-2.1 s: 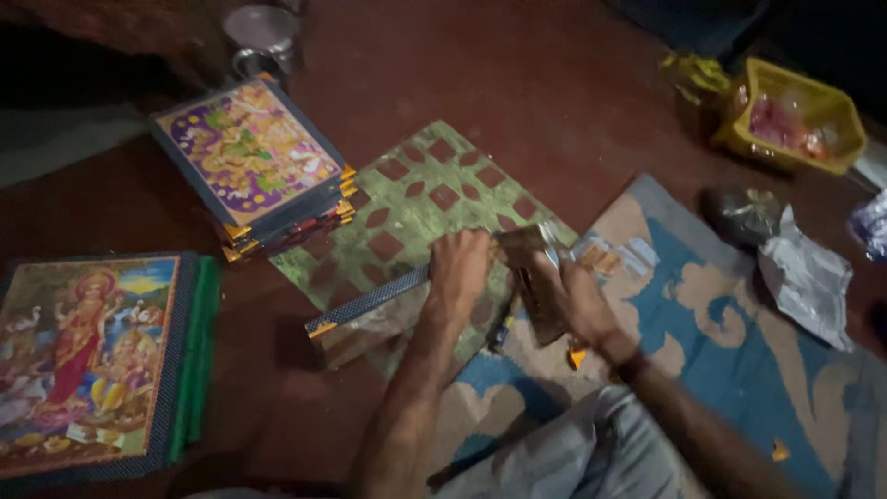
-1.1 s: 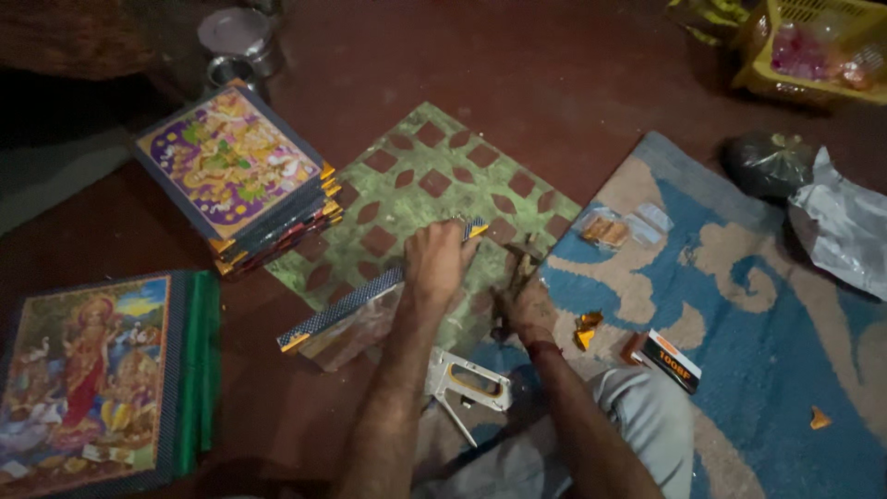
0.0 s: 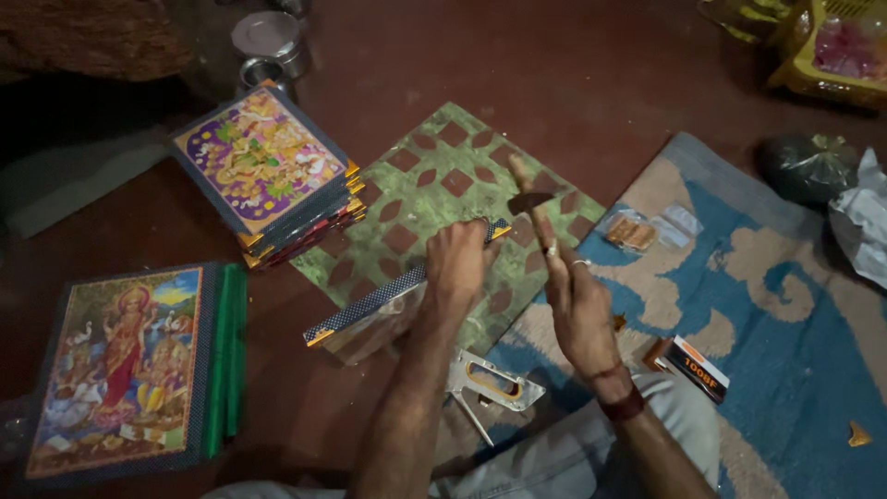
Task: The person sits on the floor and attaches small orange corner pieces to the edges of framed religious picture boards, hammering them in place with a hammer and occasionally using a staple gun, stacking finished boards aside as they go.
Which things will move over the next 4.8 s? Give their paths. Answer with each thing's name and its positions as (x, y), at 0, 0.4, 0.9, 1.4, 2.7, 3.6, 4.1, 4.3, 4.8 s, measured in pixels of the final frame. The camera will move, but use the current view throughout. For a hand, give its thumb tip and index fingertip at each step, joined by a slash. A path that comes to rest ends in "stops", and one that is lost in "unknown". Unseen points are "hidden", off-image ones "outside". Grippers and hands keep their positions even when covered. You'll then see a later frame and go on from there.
red and gold framed picture board: (387, 305) (385, 305) (422, 288) (433, 265) (426, 261) (411, 259) (421, 254) stops
small wooden-handled hammer: (543, 230) (561, 237) (568, 280) (551, 278) (551, 278) (551, 278) (551, 278) (550, 272) (510, 261)
metal staple gun: (491, 383) (491, 383) (491, 383) (478, 379) (429, 348) (506, 326) (473, 366) (491, 373) (491, 373)
left hand: (499, 246)/(483, 240) (498, 241)/(480, 235) (449, 232)/(431, 215) (383, 279)/(361, 251) (405, 321)/(387, 292) (395, 311)/(377, 286) (397, 315)/(381, 287) (395, 318)/(378, 289) (403, 317)/(384, 290)
right hand: (551, 265)/(550, 251) (569, 271)/(566, 263) (548, 297)/(561, 278) (455, 416)/(466, 378) (452, 344)/(506, 367) (508, 324)/(525, 328) (487, 361)/(496, 348) (537, 298)/(554, 275) (544, 294)/(532, 308)

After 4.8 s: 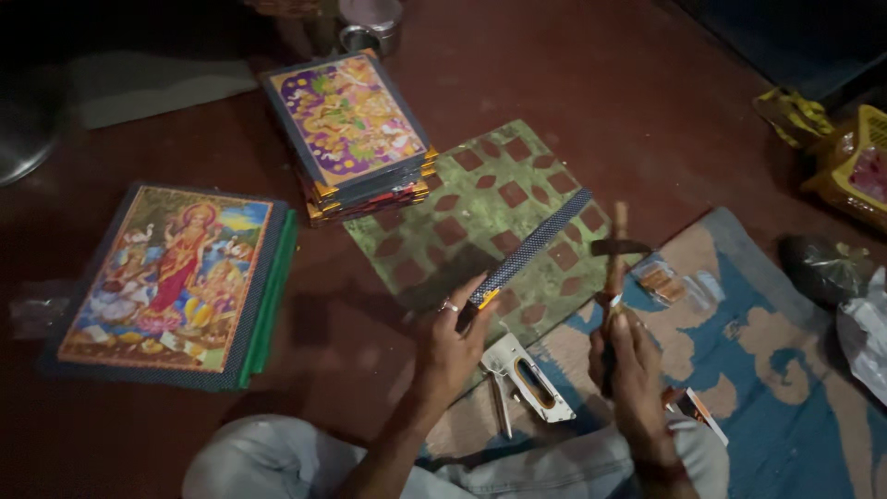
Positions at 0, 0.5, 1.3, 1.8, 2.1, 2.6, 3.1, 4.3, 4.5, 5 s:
red and gold framed picture board: (528, 254) (536, 241) (534, 241) (527, 260) (485, 289) (472, 290) (511, 288) (477, 309) (485, 301) (441, 318)
small wooden-handled hammer: (613, 280) (522, 306) (537, 302) (613, 298) (596, 323) stops
orange corner piece: outside outside outside outside outside hidden hidden (565, 264) stops
left hand: (494, 305)/(483, 276) (491, 302)/(481, 274) (494, 305)/(483, 280) (474, 311)/(467, 285) (421, 319)/(414, 292) (408, 306)/(397, 283) (462, 289)/(450, 262) (436, 313)/(436, 279) (514, 299)/(505, 256) (557, 273)/(544, 257)
right hand: (619, 320)/(599, 330) (559, 353)/(561, 311) (565, 348)/(566, 309) (604, 311)/(615, 294) (605, 325)/(613, 306) (810, 490)/(824, 498) (826, 446)/(838, 450) (557, 273)/(554, 247) (556, 270)/(555, 243) (563, 296)/(575, 280)

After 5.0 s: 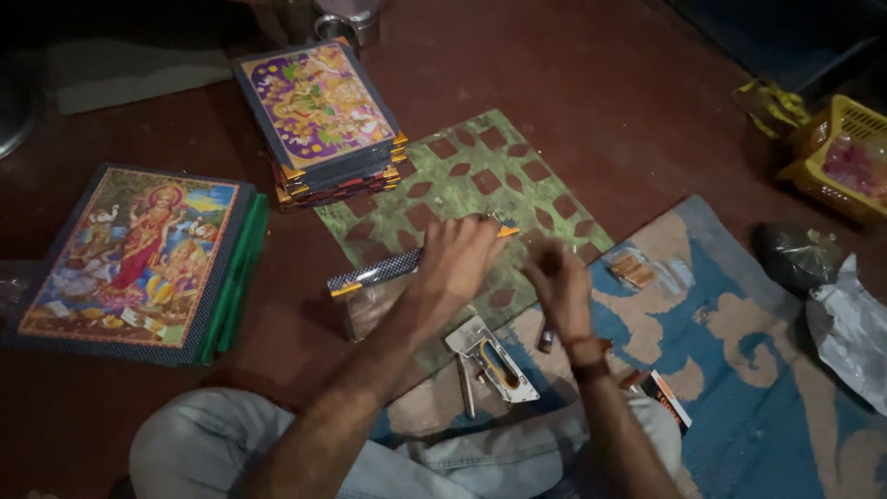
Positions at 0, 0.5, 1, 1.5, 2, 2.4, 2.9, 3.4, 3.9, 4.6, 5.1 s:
red and gold framed picture board: (395, 288) (387, 293) (391, 291) (394, 294) (388, 290) (387, 283) (385, 279) (388, 282) (389, 281) (389, 278) (460, 217)
small wooden-handled hammer: (549, 330) (549, 330) (549, 330) (549, 330) (549, 330) (549, 330) (549, 330) (573, 262) (532, 223) (578, 258) (579, 284)
metal staple gun: (489, 360) (485, 360) (554, 306) (531, 264) (535, 255) (527, 342) (492, 359) stops
orange corner piece: (507, 231) (500, 226) (497, 223) (495, 222) (494, 220) (492, 219) (496, 217) (498, 220) (498, 218) (499, 220) (400, 218)
left hand: (507, 244)/(495, 230) (500, 236)/(483, 234) (495, 235)/(488, 233) (491, 234)/(488, 234) (492, 233)/(483, 230) (498, 231)/(482, 227) (495, 232)/(475, 226) (497, 236)/(477, 226) (498, 237)/(477, 226) (501, 231)/(485, 222) (400, 229)/(394, 208)
right hand: (521, 272)/(533, 256) (457, 380)/(479, 364) (581, 303)/(575, 326) (533, 244)/(565, 292) (536, 256)/(556, 250) (516, 347)/(527, 335) (506, 328)/(523, 323) (573, 275)/(563, 273) (551, 274)/(555, 236) (580, 298)/(584, 279) (566, 313)/(580, 287)

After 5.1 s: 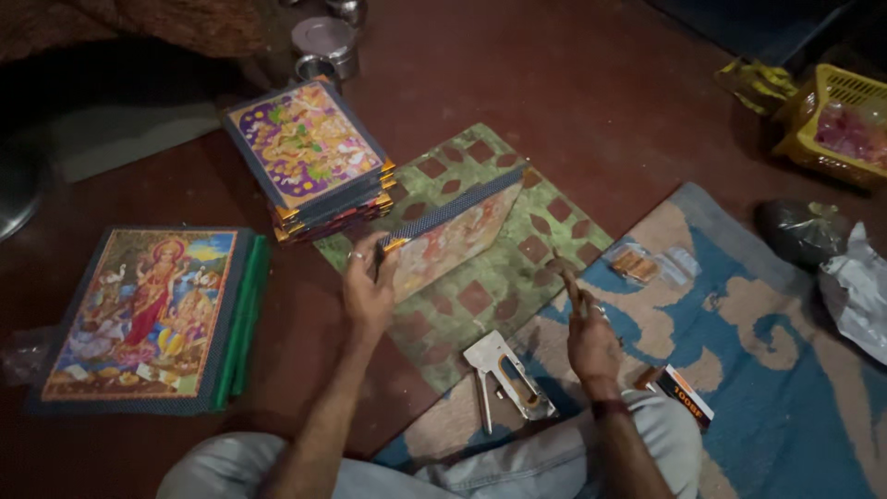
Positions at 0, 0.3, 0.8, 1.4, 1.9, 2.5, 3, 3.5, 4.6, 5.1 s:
small wooden-handled hammer: (572, 291) (559, 296) (479, 313) (479, 313) (479, 313) (479, 313) (479, 313) (479, 313) (410, 287) (414, 286)
metal staple gun: (507, 377) (507, 377) (497, 370) (459, 340) (422, 318) (417, 298) (493, 345) (478, 360) stops
orange corner piece: (392, 245) (393, 276) (404, 277) (415, 281) hidden hidden (412, 281) stops
left hand: (396, 255)/(388, 235) (394, 285)/(386, 264) (406, 284)/(397, 265) (414, 288)/(405, 266) stops
right hand: (572, 316)/(582, 288) (567, 319)/(573, 290) (477, 395)/(504, 368) (493, 336)/(504, 350) (441, 310)/(482, 331) (431, 313)/(445, 294) (488, 336)/(507, 342) (506, 340)/(527, 333) (471, 315)/(469, 305) (467, 316)/(471, 315)

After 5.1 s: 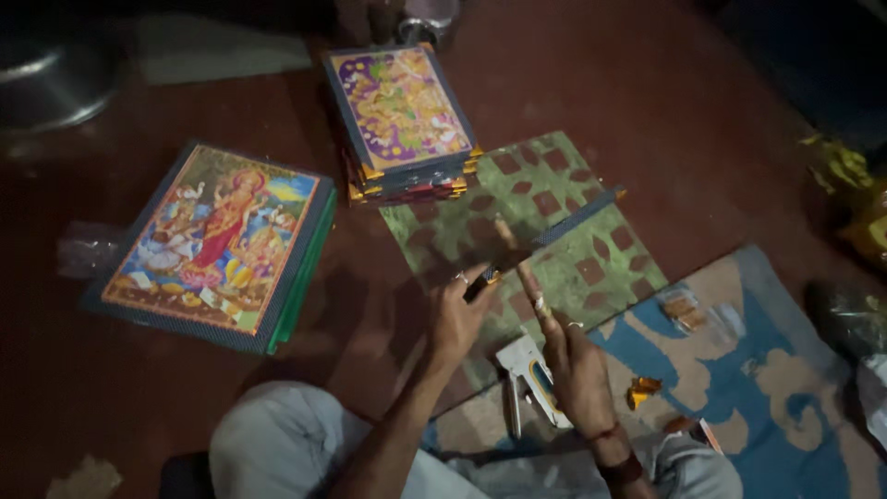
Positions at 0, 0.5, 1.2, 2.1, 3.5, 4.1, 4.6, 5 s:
red and gold framed picture board: (550, 236) (544, 237) (461, 106) (407, 67) (411, 100) stops
framed picture of goddess in red sari: (212, 241) (212, 241) (212, 241) (212, 241) (212, 241) (212, 241) (237, 226) (403, 234)
small wooden-handled hammer: (532, 288) (624, 322) (608, 329) (597, 315) (598, 323) (620, 321) (620, 319) (633, 343)
orange corner piece: (492, 277) (488, 270) (380, 158) (359, 118) (377, 169) stops
left hand: (495, 286)/(485, 266) (486, 282)/(477, 271) (392, 156)/(383, 152) (366, 103)/(341, 120) (233, 194)/(189, 178) (137, 265)/(101, 262) (116, 282)/(105, 274) (262, 313)/(254, 291)
right hand: (550, 327)/(547, 326) (622, 350)/(601, 349) (603, 347)/(587, 344) (598, 317)/(585, 319) (597, 315)/(596, 322) (609, 318)/(617, 325) (601, 307)/(616, 314) (526, 311)/(504, 301)

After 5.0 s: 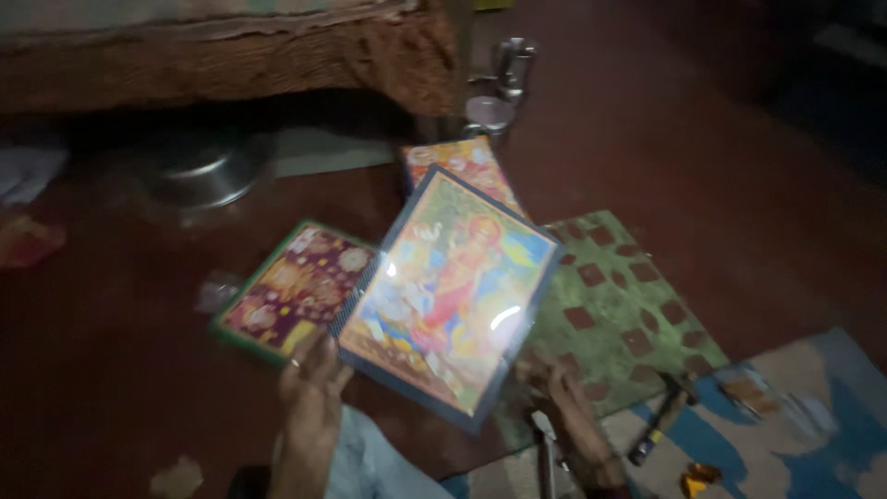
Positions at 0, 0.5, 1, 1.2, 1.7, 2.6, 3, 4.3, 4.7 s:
framed picture of goddess in red sari: (448, 294) (530, 311) (506, 338) (494, 339) (508, 339) (522, 344) (523, 342) (504, 329) (501, 331)
orange corner piece: hidden hidden hidden hidden hidden (712, 495) (707, 492) (598, 302) (588, 301)
left hand: (327, 346)/(323, 330) (441, 348)/(430, 338) (444, 359)/(441, 351) (448, 355)/(439, 340) (471, 315)/(466, 297) (492, 325)/(492, 300) (493, 322)/(492, 301) (561, 311)/(561, 290) (569, 313)/(558, 295)
right hand: (559, 374)/(541, 364) (581, 336)/(587, 342) (555, 341)/(555, 326) (552, 344)/(560, 316) (681, 434)/(683, 425) (728, 463)/(724, 451) (694, 460)/(693, 453) (611, 312)/(611, 297) (597, 309)/(598, 299)

